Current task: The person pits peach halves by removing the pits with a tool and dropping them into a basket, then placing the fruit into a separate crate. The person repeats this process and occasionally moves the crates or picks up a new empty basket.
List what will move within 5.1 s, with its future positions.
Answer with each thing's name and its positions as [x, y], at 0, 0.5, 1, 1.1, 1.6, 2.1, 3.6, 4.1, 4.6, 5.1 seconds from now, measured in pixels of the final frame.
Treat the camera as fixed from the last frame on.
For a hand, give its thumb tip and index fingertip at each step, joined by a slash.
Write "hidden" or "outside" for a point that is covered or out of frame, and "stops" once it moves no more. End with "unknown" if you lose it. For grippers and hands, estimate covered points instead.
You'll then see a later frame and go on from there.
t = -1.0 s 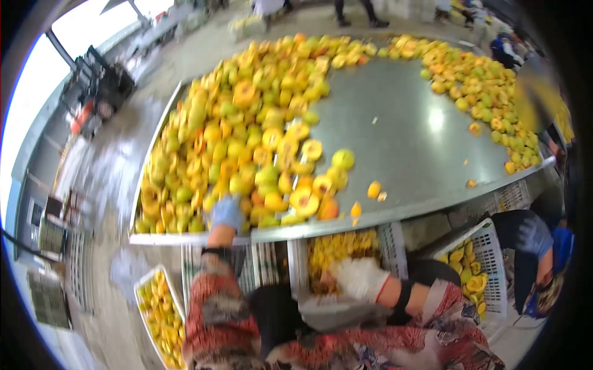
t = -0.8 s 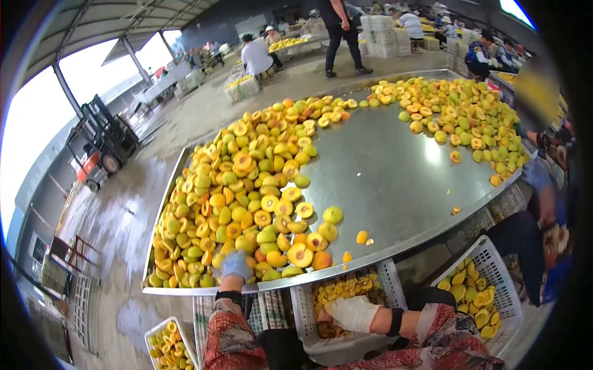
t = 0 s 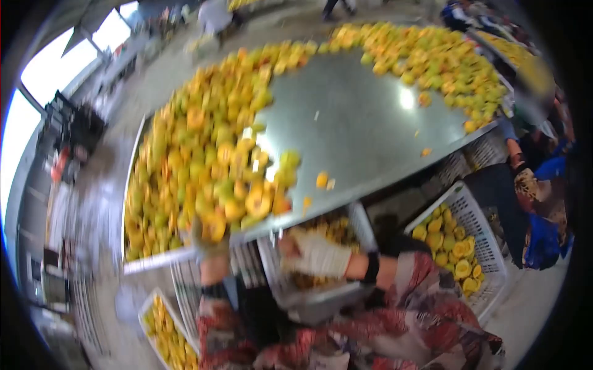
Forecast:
green-handled metal pitting tool: [281, 238] [276, 241] [277, 252] [276, 253] [272, 257] [274, 262] [288, 257] [278, 257] [285, 268] [295, 266]
orange-yellow peach half: [213, 227] [267, 239] [273, 245] [272, 247] [274, 249] [280, 249] [249, 249] [202, 277] [199, 331] [192, 366]
left hand: [191, 221]/[199, 215] [241, 235]/[253, 223] [253, 238]/[263, 229] [252, 238]/[262, 230] [256, 241]/[262, 235] [271, 240]/[276, 238] [221, 243]/[242, 231] [178, 275]/[189, 265] [192, 330]/[191, 328] [190, 365]/[189, 365]
right hand: [284, 263]/[293, 250] [288, 255]/[286, 244] [290, 262]/[288, 252] [288, 264]/[286, 255] [286, 276]/[284, 262] [285, 287]/[280, 271] [290, 282]/[285, 270] [281, 280]/[278, 258] [283, 282]/[282, 268] [290, 274]/[291, 264]

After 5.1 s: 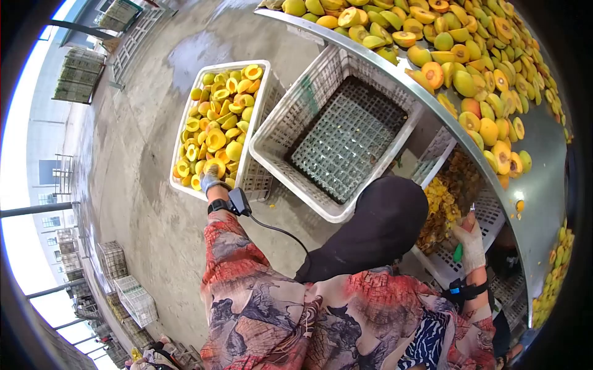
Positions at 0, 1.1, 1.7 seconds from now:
green-handled metal pitting tool: [466, 229] [483, 205] [514, 205]
left hand: [214, 166]/[210, 163] [468, 112]/[465, 99] [503, 132]/[503, 121]
right hand: [455, 228]/[462, 221] [472, 219]/[479, 209] [503, 224]/[508, 213]

